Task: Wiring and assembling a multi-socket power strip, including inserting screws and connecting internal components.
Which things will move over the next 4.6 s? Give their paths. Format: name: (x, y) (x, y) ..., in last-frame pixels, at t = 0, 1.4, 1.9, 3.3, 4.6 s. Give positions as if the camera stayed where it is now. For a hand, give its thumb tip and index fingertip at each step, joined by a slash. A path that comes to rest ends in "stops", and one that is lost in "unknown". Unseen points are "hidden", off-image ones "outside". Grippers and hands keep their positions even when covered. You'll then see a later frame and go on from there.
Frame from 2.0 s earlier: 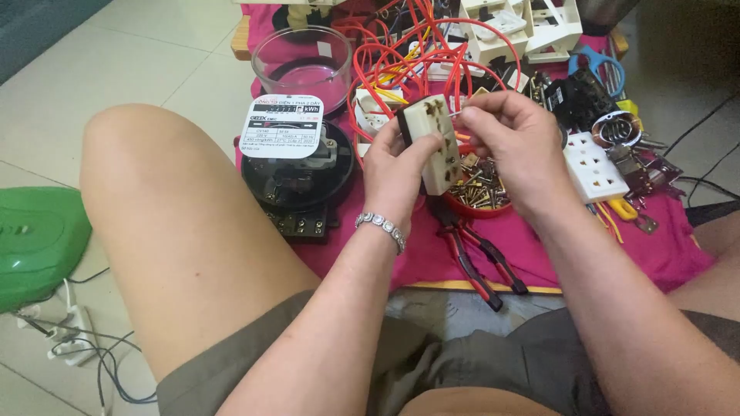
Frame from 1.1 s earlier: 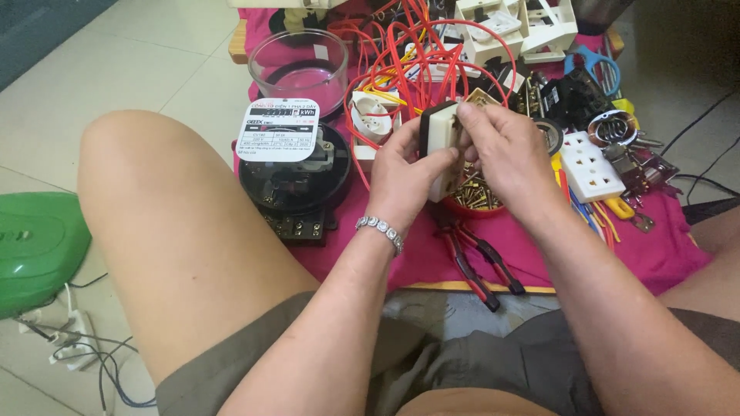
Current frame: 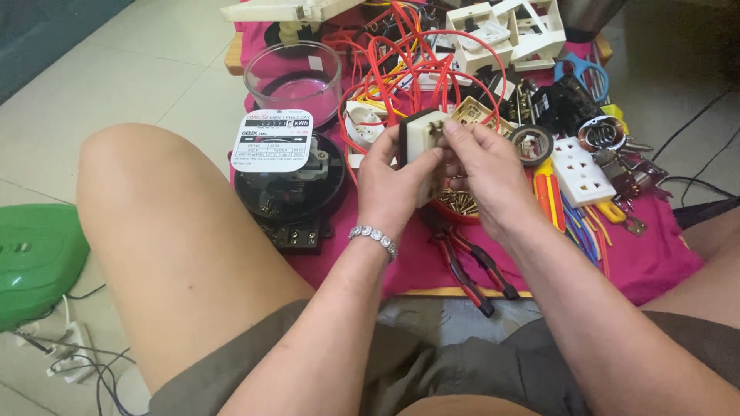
cream power strip with black base: (424, 150) (396, 153) (396, 153) (394, 149) (401, 151)
left hand: (441, 155)/(418, 129) (410, 148)/(387, 125) (410, 150)/(388, 127) (396, 138)/(377, 127) (403, 154)/(393, 124)
right hand: (449, 121)/(442, 142) (518, 208)/(531, 207) (534, 187)/(539, 180) (522, 176)/(549, 172) (534, 241)/(517, 215)

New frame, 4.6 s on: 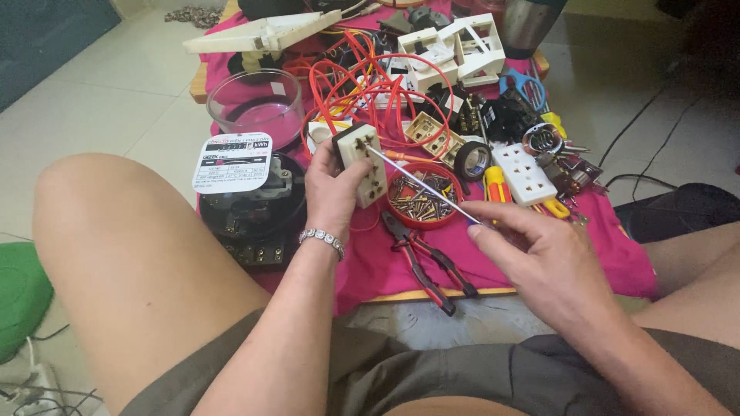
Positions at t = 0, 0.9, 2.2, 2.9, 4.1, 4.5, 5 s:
cream power strip with black base: (362, 164) (365, 163) (369, 156) (363, 155) (363, 150) stops
long red-handled screwdriver: (462, 213) (465, 214) (472, 222) (468, 216) (460, 220) (455, 228) (454, 223)
left hand: (364, 166)/(353, 139) (369, 168)/(358, 140) (372, 167)/(365, 135) (372, 162)/(357, 132) (370, 158)/(357, 127) stops
right hand: (480, 238)/(467, 216) (490, 228)/(468, 212) (499, 224)/(490, 240) (483, 241)/(489, 228) (482, 238)/(462, 222) (465, 247)/(454, 230) (489, 217)/(470, 244)

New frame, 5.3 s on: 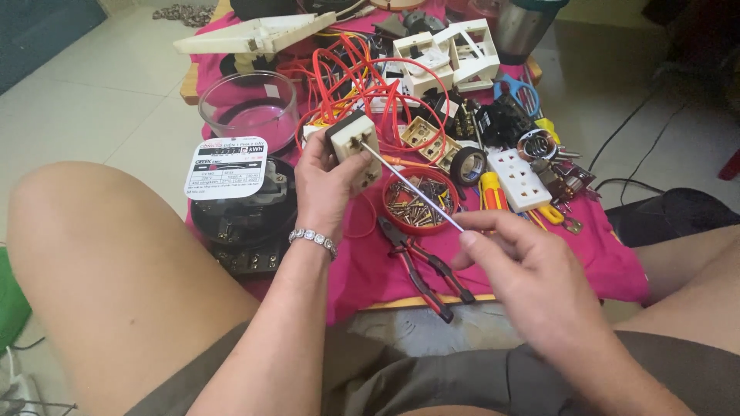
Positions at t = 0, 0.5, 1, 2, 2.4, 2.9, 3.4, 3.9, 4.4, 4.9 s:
cream power strip with black base: (355, 151) (353, 150) (354, 150) (353, 149) (353, 154) (400, 156) stops
long red-handled screwdriver: (453, 223) (456, 222) (453, 231) (451, 232) (465, 206) (441, 139) stops
left hand: (362, 161)/(349, 132) (362, 158)/(348, 131) (364, 157)/(348, 129) (361, 156)/(345, 127) (349, 139)/(335, 130) (379, 145)/(375, 138) (375, 144)/(375, 138) (383, 147)/(378, 138) stops
right hand: (473, 245)/(455, 225) (472, 245)/(466, 223) (466, 246)/(454, 234) (474, 236)/(453, 233) (478, 221)/(464, 201) (389, 184)/(422, 155) (394, 176)/(425, 153) (392, 178)/(419, 152) stops

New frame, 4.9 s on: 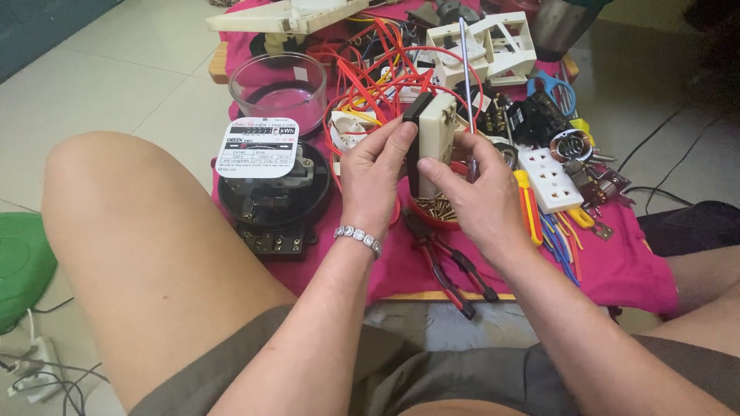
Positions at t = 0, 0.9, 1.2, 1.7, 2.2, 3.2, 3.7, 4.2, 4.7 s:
cream power strip with black base: (431, 141) (418, 143) (408, 148) (407, 149) (414, 153) (362, 168) (372, 158) (384, 129) (432, 118)
long red-handled screwdriver: (471, 122) (458, 121) (453, 127) (442, 159) (447, 161) (405, 189) (412, 178) (492, 155) (492, 147)
left hand: (411, 130)/(404, 120) (440, 142)/(406, 125) (412, 130)/(393, 127) (397, 117)/(386, 119) (396, 118)/(394, 128) (329, 130)/(333, 145) (356, 120)/(343, 126) (357, 122)/(327, 113) (409, 137)/(395, 111)
right hand: (418, 166)/(445, 142) (413, 174)/(439, 149) (406, 182)/(436, 149) (424, 162)/(424, 168) (429, 166)/(430, 173) (381, 193)/(380, 200) (399, 179)/(397, 186) (480, 159)/(475, 155) (501, 123)/(473, 137)

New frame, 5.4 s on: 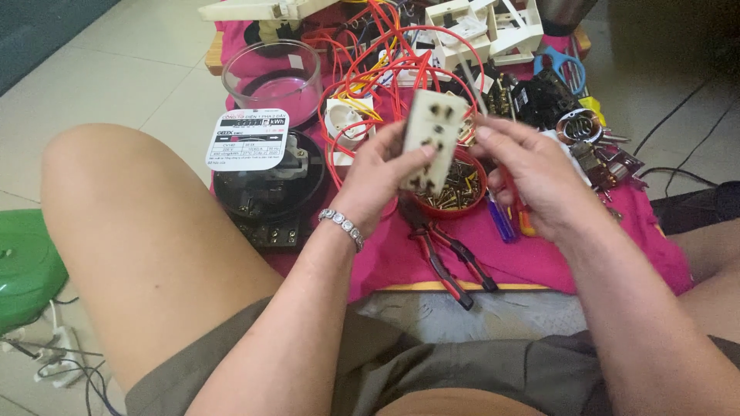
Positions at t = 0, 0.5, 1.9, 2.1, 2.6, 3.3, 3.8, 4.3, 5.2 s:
cream power strip with black base: (431, 142) (397, 122) (404, 131) (405, 131) (410, 129) (404, 126) (402, 125) (398, 120) (397, 120)
long red-handled screwdriver: (494, 141) (502, 210) (505, 215) (506, 214) (509, 223) (507, 230) (504, 235) (499, 219) (495, 229)
left hand: (435, 151)/(417, 124) (400, 143)/(383, 107) (406, 148)/(398, 119) (407, 148)/(400, 120) (408, 152)/(402, 116) (401, 154)/(395, 114) (399, 153)/(393, 112) (395, 148)/(387, 107) (395, 147)/(386, 107)
right hand: (483, 129)/(481, 119) (511, 246)/(501, 200) (522, 252)/(511, 214) (522, 253)/(508, 217) (554, 225)/(529, 248) (518, 259)/(514, 238) (516, 260)/(510, 239) (511, 247)/(505, 224) (530, 227)/(502, 246)

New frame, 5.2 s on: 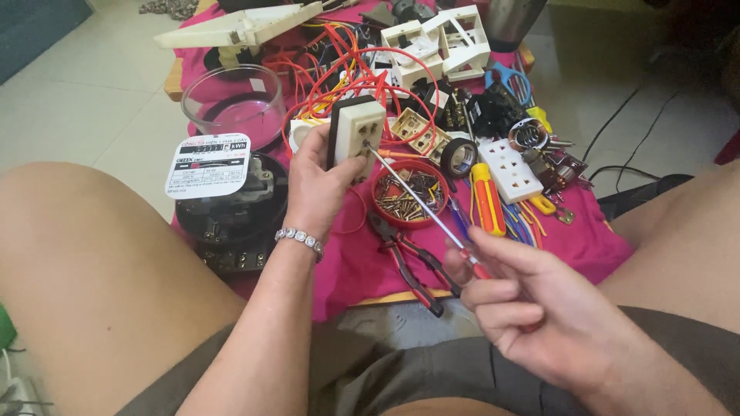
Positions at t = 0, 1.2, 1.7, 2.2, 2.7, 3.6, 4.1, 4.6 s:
long red-handled screwdriver: (453, 238) (458, 237) (452, 243) (463, 229) (467, 232) (464, 215) (465, 226) (469, 230)
right hand: (485, 234)/(460, 254) (462, 260)/(455, 237) (459, 261)/(452, 242) (494, 233)/(465, 245) (503, 233)/(496, 243) (480, 240)/(466, 215) (480, 250)/(469, 225) (477, 252)/(462, 228)

